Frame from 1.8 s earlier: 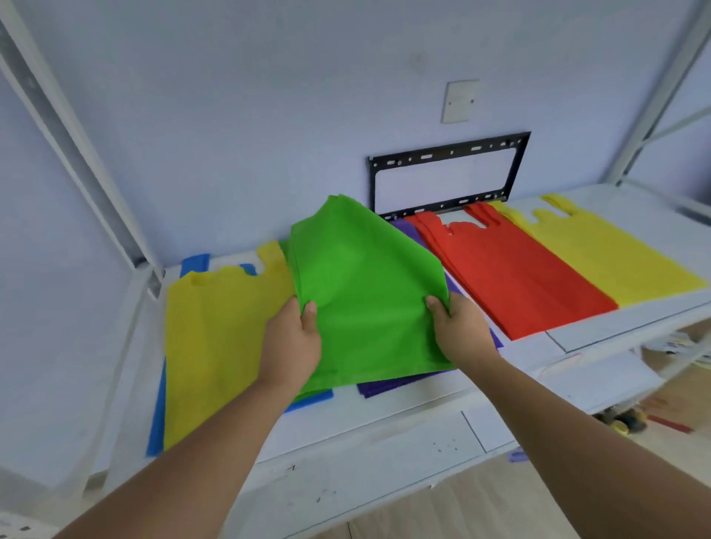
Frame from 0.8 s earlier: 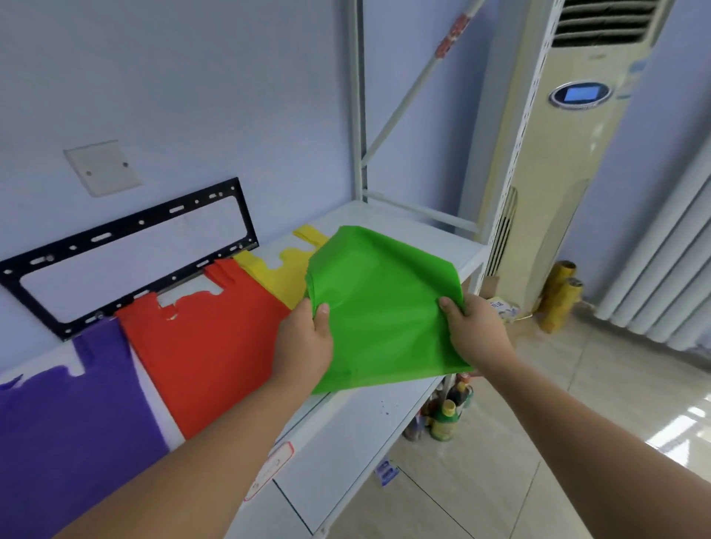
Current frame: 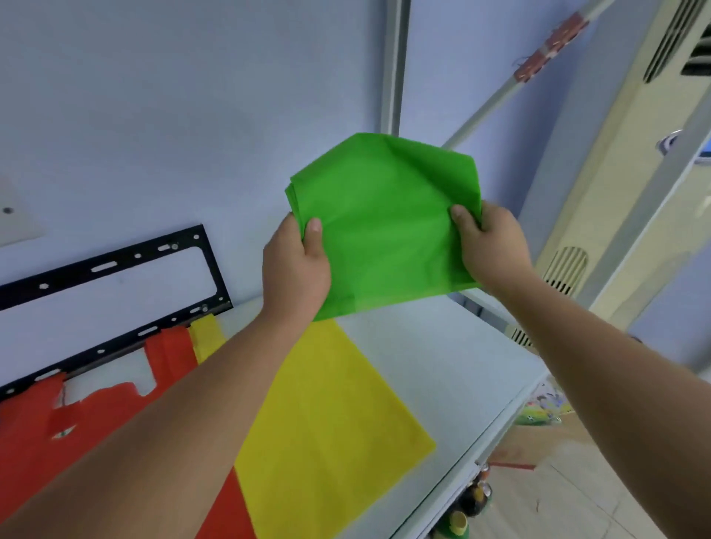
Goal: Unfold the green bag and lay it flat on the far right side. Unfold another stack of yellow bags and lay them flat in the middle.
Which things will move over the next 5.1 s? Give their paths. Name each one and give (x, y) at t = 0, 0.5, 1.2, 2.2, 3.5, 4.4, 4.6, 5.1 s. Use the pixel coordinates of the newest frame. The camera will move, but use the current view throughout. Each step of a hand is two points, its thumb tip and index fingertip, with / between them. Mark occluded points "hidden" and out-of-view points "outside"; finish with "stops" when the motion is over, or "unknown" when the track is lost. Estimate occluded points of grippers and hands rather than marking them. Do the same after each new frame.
stack of green bags: (384, 228) (426, 345) (419, 325) stops
left hand: (312, 218)/(317, 233) (397, 362)/(401, 366) (333, 436)/(305, 419) unknown
right hand: (458, 207)/(464, 233) (473, 329)/(485, 337) (372, 361)/(368, 337) outside outside unknown

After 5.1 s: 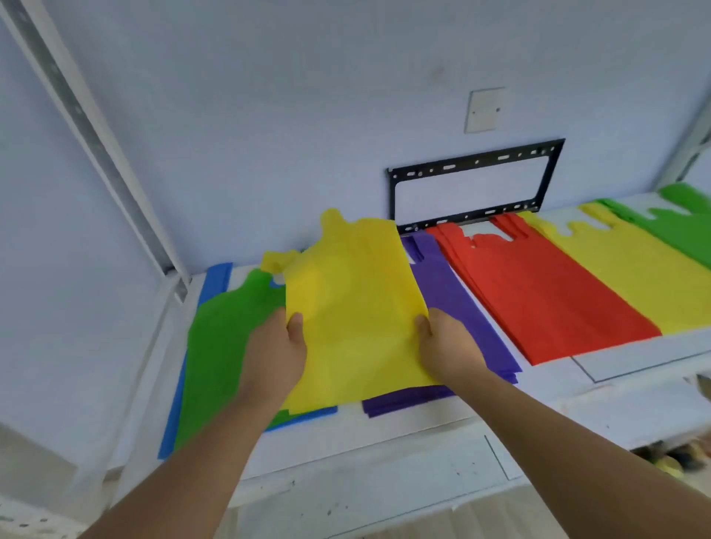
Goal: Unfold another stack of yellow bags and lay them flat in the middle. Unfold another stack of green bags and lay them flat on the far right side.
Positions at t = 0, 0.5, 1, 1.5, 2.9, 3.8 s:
stack of yellow bags: (353, 317) (589, 296) (671, 283) (637, 174) (542, 228) (542, 228)
left hand: (295, 315)/(288, 339) (562, 279)/(547, 304) (644, 256)/(635, 276) (619, 159)/(610, 179) (640, 279)/(605, 263) (392, 431)/(347, 412)
right hand: (420, 315)/(427, 335) outside outside outside (704, 254)/(705, 247) (446, 371)/(430, 342)

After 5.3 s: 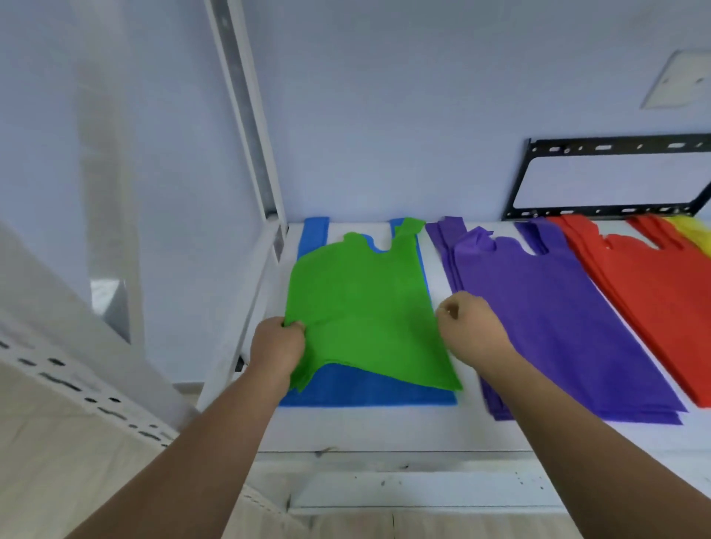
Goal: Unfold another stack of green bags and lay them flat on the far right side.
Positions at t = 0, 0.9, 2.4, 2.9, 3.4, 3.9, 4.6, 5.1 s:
stack of green bags: (361, 311) (371, 285) outside outside outside outside outside outside
left hand: (297, 327)/(301, 336) (317, 299)/(332, 290) outside/(707, 339) outside outside outside outside outside
right hand: (443, 312)/(442, 322) (429, 303)/(427, 345) outside outside outside outside outside outside

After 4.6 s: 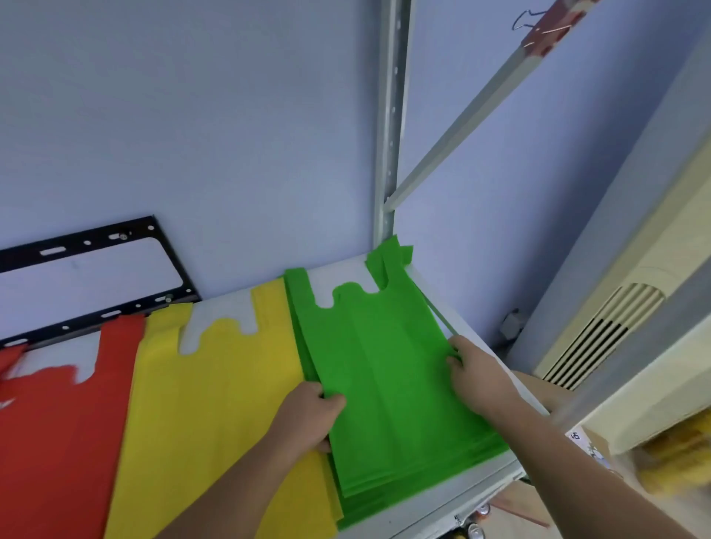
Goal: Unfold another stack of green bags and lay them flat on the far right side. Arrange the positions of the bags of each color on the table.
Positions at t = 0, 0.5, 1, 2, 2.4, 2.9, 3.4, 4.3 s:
stack of green bags: (389, 389) (389, 387) (379, 379) stops
left hand: (342, 401)/(344, 411) (341, 392)/(318, 383) (380, 425)/(357, 366) (381, 426)/(358, 371) (379, 433)/(356, 374) (363, 421)/(343, 375) (214, 457)/(178, 417) (184, 476)/(172, 414)
right hand: (453, 354)/(448, 352) (456, 365)/(461, 342) (400, 309)/(403, 296) (379, 355)/(391, 324) (378, 360)/(390, 328) (362, 373)/(362, 349) (245, 398)/(258, 358) (191, 350)/(193, 324)

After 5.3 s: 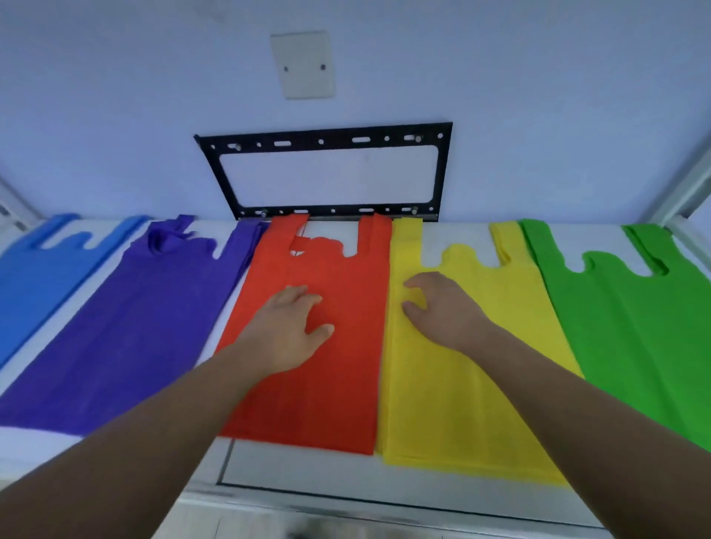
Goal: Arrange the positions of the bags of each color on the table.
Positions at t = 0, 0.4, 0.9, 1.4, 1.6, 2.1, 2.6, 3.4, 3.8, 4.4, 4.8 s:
stack of red bags: (317, 345) (317, 345) (299, 358) (296, 350) (300, 347) (295, 343) (301, 348) (310, 350) (312, 352) (301, 330) (301, 330)
left hand: (332, 325)/(319, 297) (278, 293)/(272, 275) (294, 244)/(285, 252) (280, 222)/(286, 229) (276, 250)/(271, 255) (280, 236)/(281, 224) (275, 256)/(257, 221) (275, 244)/(262, 228) (292, 249)/(269, 217) (249, 257)/(251, 246) (162, 291)/(158, 272)
right hand: (406, 304)/(405, 286) (320, 283)/(327, 268) (306, 296)/(319, 279) (307, 295)/(319, 278) (308, 295)/(319, 277) (308, 295)/(319, 277) (306, 294)/(319, 276) (361, 258)/(360, 242) (333, 255)/(343, 256) (279, 253)/(283, 241) (190, 282)/(199, 268)

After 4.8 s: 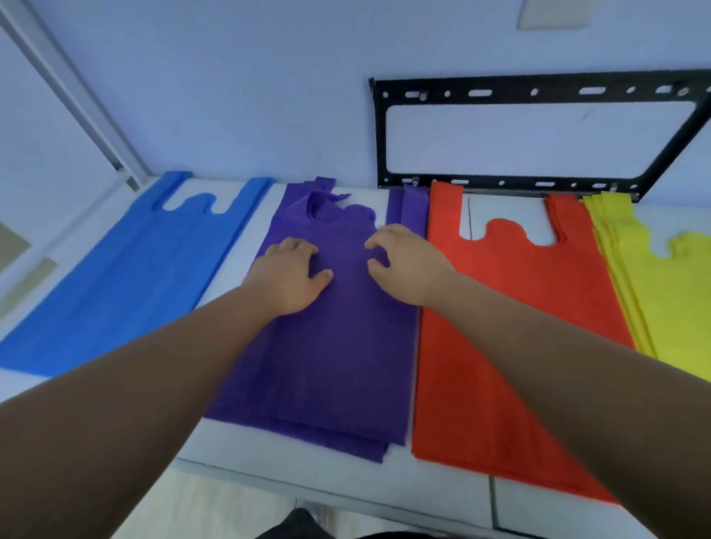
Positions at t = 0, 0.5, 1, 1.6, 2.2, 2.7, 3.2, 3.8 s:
left hand: (331, 270)/(315, 246) (288, 222)/(273, 218) (304, 192)/(301, 170) (309, 208)/(304, 211) (293, 211)/(291, 183) (279, 172)/(279, 154) (310, 245)/(300, 206) (288, 227)/(283, 237)
right hand: (372, 262)/(370, 244) (329, 277)/(346, 251) (328, 276)/(345, 251) (328, 275)/(344, 250) (379, 247)/(390, 226) (367, 255)/(377, 232) (351, 242)/(371, 221) (391, 244)/(409, 221)

